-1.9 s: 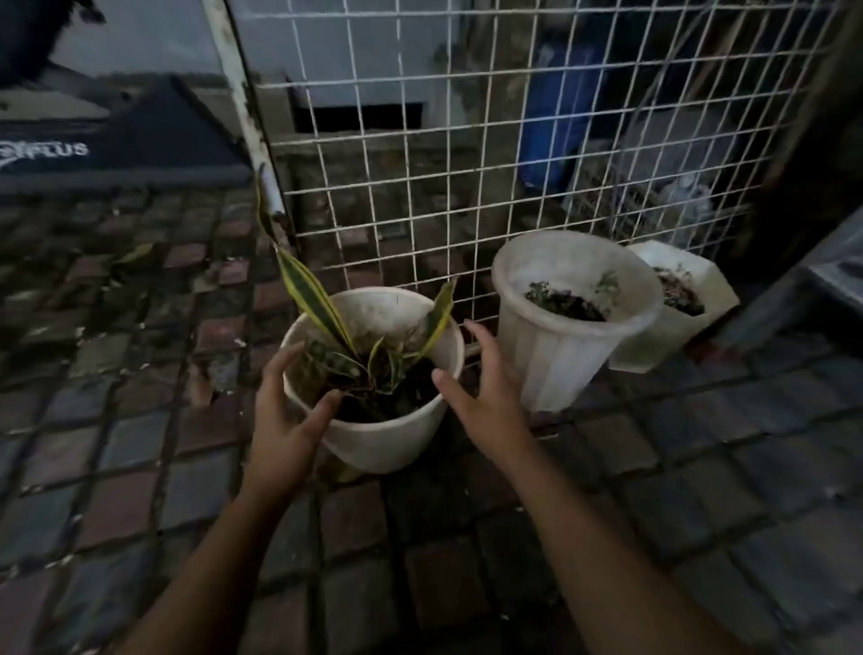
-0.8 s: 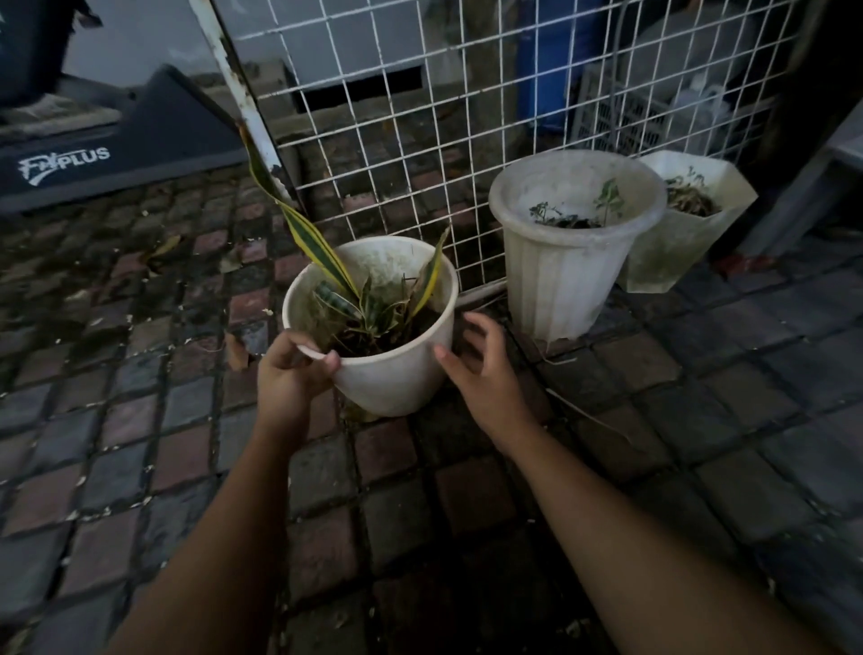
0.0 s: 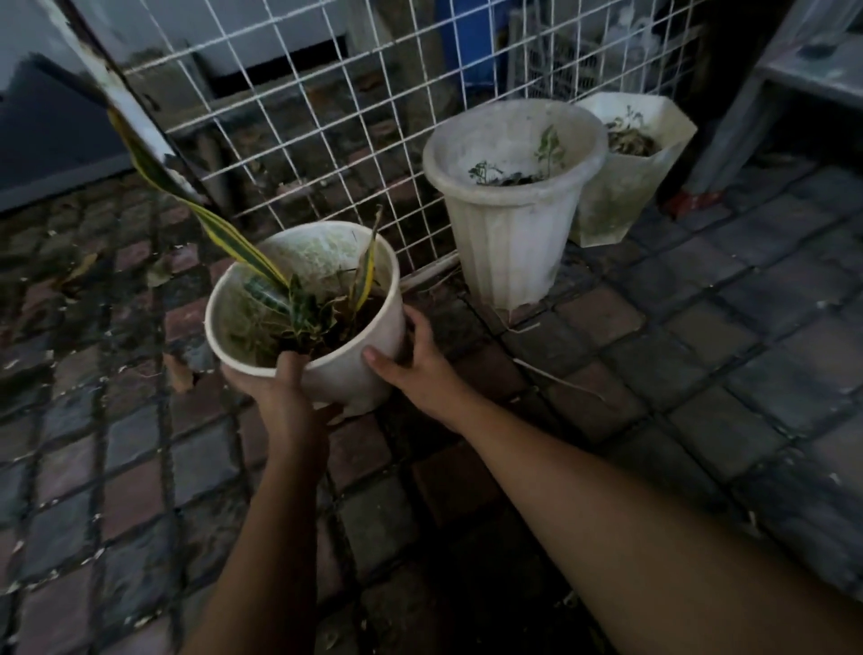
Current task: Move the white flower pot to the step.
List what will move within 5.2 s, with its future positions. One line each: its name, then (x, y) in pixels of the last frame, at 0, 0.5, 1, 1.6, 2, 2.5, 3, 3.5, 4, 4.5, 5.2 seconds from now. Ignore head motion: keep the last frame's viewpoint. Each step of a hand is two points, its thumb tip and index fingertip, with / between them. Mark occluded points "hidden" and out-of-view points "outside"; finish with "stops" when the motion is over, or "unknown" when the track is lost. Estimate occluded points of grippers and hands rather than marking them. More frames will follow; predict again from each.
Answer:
white round pot with snake plant: (310, 315) (324, 329) (270, 211) (174, 42) outside hidden hidden hidden hidden hidden hidden
left hand: (299, 359)/(251, 354) (267, 389)/(245, 346) (166, 200)/(129, 178) (123, 67)/outside (63, 66)/outside unknown
right hand: (366, 355)/(402, 309) (369, 393)/(407, 311) (347, 244)/(398, 169) (289, 121)/(378, 7) outside unknown

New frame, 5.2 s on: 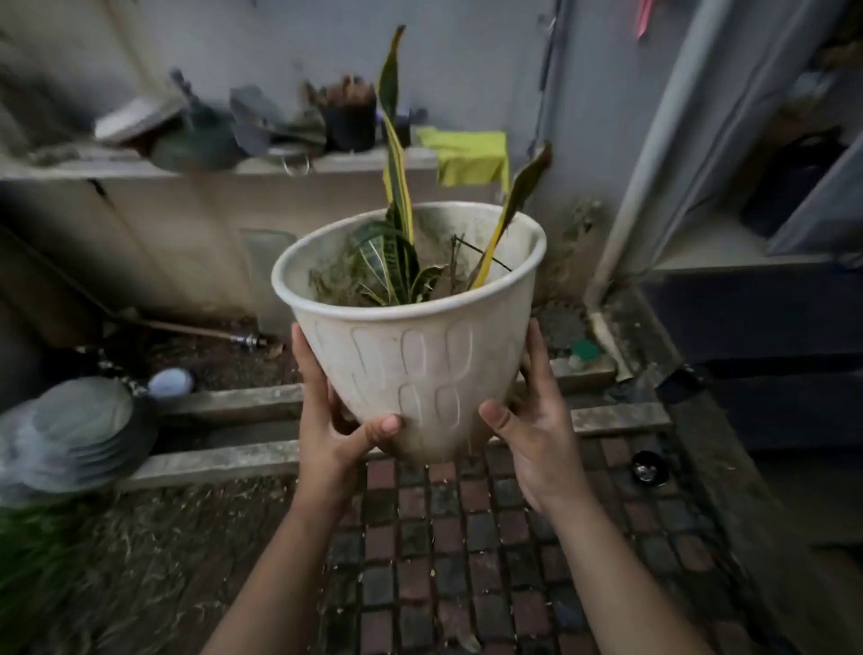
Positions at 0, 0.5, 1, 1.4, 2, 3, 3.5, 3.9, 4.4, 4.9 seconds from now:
white round pot with snake plant: (415, 328) (400, 421) (403, 454) (401, 467) (397, 459) (392, 472) stops
left hand: (412, 422)/(312, 310) (392, 456)/(356, 410) (400, 487)/(369, 451) (397, 501)/(365, 462) (387, 501)/(357, 460) (365, 484)/(369, 471) (374, 489)/(372, 477) (367, 476)/(367, 460) (369, 483)/(366, 467) (376, 488)/(371, 483)
right hand: (472, 398)/(524, 319) (419, 453)/(441, 423) (418, 479)/(438, 450) (414, 491)/(433, 461) (411, 490)/(429, 461) (411, 481)/(424, 457) (424, 472)/(423, 446) (419, 482)/(431, 458) (425, 471)/(428, 449) (416, 487)/(415, 487)

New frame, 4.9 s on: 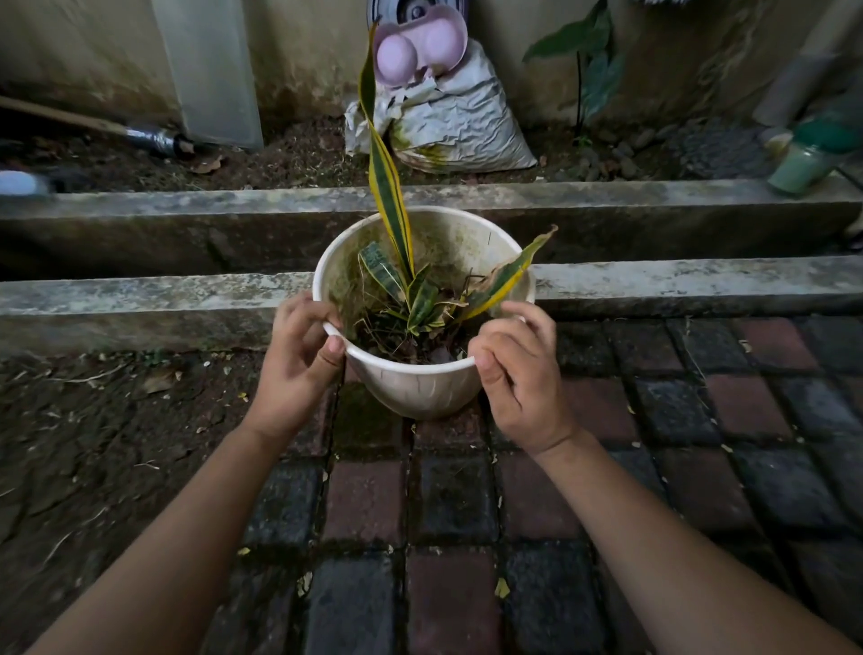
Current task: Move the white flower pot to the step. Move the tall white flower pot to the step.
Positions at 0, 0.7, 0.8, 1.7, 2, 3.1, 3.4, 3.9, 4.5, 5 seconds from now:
white round pot with snake plant: (423, 311) (426, 262) (426, 262) hidden hidden hidden hidden hidden hidden hidden
left hand: (356, 327)/(346, 329) (340, 298)/(310, 237) (359, 155)/(338, 73) unknown
right hand: (485, 335)/(473, 348) (525, 293)/(507, 277) (630, 171)/(602, 134) unknown

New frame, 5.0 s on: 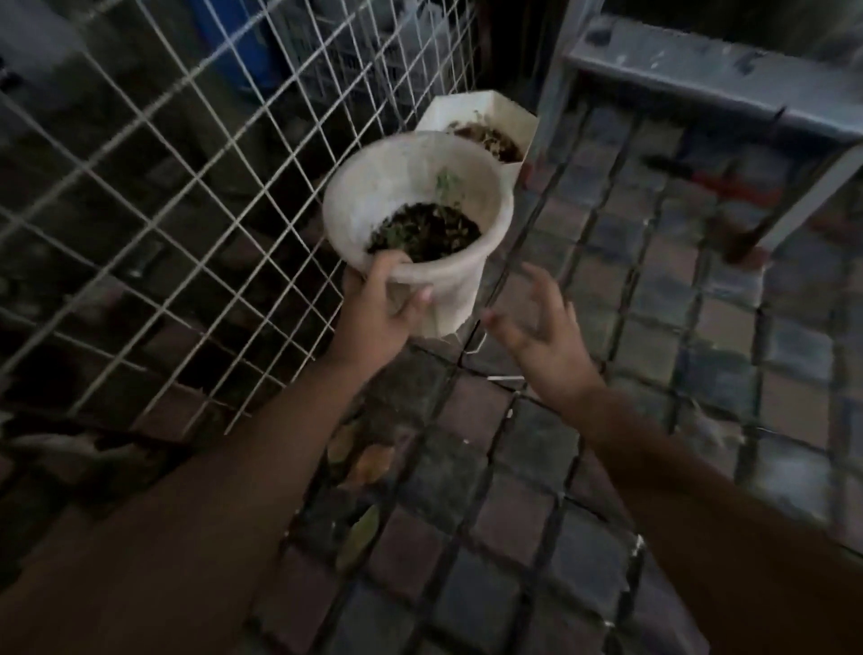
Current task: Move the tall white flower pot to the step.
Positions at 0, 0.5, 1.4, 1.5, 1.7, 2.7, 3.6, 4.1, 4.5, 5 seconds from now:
tall white ribbed flower pot: (421, 232) (481, 250) (487, 260) (488, 257) (485, 252) (456, 181) hidden hidden hidden hidden
left hand: (428, 295)/(406, 270) (437, 282)/(436, 263) (500, 356)/(428, 278) (502, 362)/(431, 282) (495, 362)/(428, 288) (470, 293)/(421, 225) unknown
right hand: (482, 305)/(516, 259) (480, 296)/(531, 250) (505, 336)/(550, 286) (504, 335)/(549, 286) (500, 337)/(542, 283) (482, 276)/(526, 221) unknown

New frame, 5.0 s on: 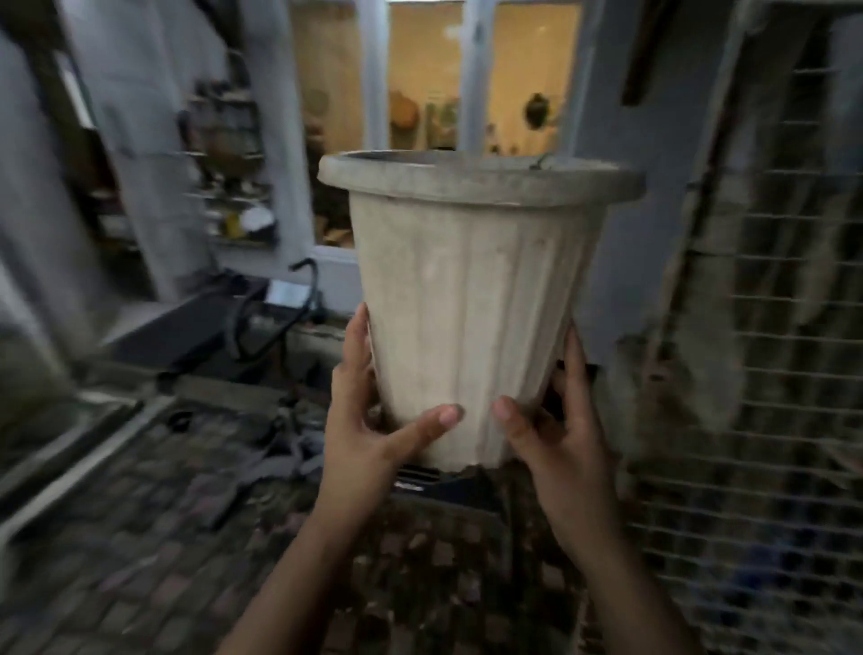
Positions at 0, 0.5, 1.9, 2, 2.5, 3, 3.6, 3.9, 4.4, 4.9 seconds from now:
tall white ribbed flower pot: (472, 305) (161, 263) outside outside (6, 366) (54, 454) (58, 468) (65, 471) (61, 483) (55, 488)
left hand: (459, 416)/(365, 302) (180, 336)/(73, 279) outside outside (31, 382)/outside (72, 468)/(23, 469) (67, 480)/(22, 481) (69, 489)/(30, 486) (66, 507)/(41, 504) (69, 504)/(30, 510)
right hand: (498, 403)/(568, 320) (205, 317)/(246, 261) outside/(17, 269) outside/(23, 275) (33, 378)/(45, 363) (73, 464)/(81, 443) (75, 478)/(82, 460) (80, 486)/(88, 467) (83, 494)/(90, 474) (77, 505)/(85, 486)

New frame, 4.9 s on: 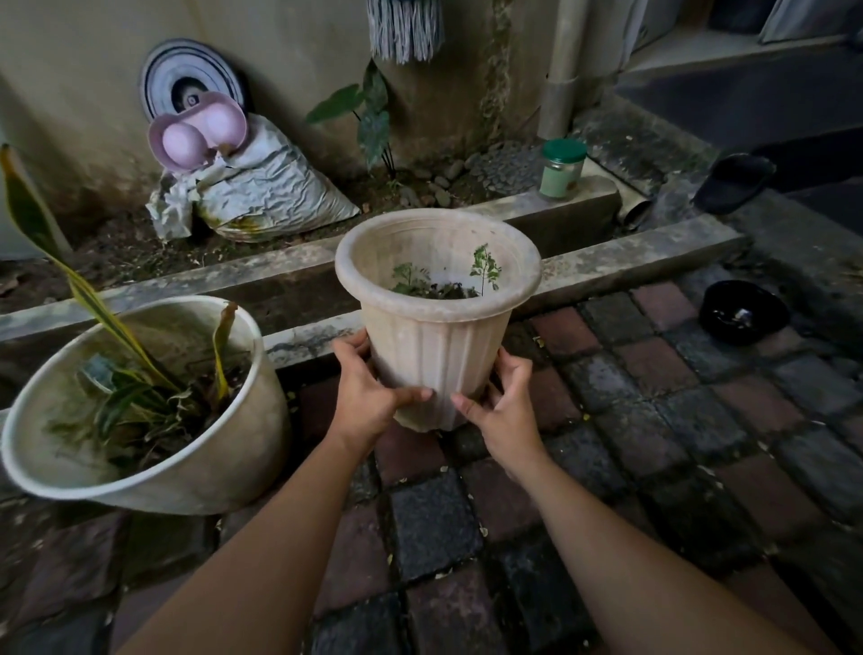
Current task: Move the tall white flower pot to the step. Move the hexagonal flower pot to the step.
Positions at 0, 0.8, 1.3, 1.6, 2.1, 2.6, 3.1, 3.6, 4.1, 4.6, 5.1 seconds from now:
left hand: (434, 395)/(370, 340) (352, 275)/(350, 235) (364, 296)/(356, 253) (413, 302)/(401, 281) (424, 326)/(415, 332) (428, 326)/(423, 334) outside unknown
right hand: (449, 399)/(489, 358) (520, 308)/(537, 270) (497, 292)/(523, 246) (495, 302)/(486, 301) (473, 321)/(476, 325) (477, 327)/(470, 324) outside unknown

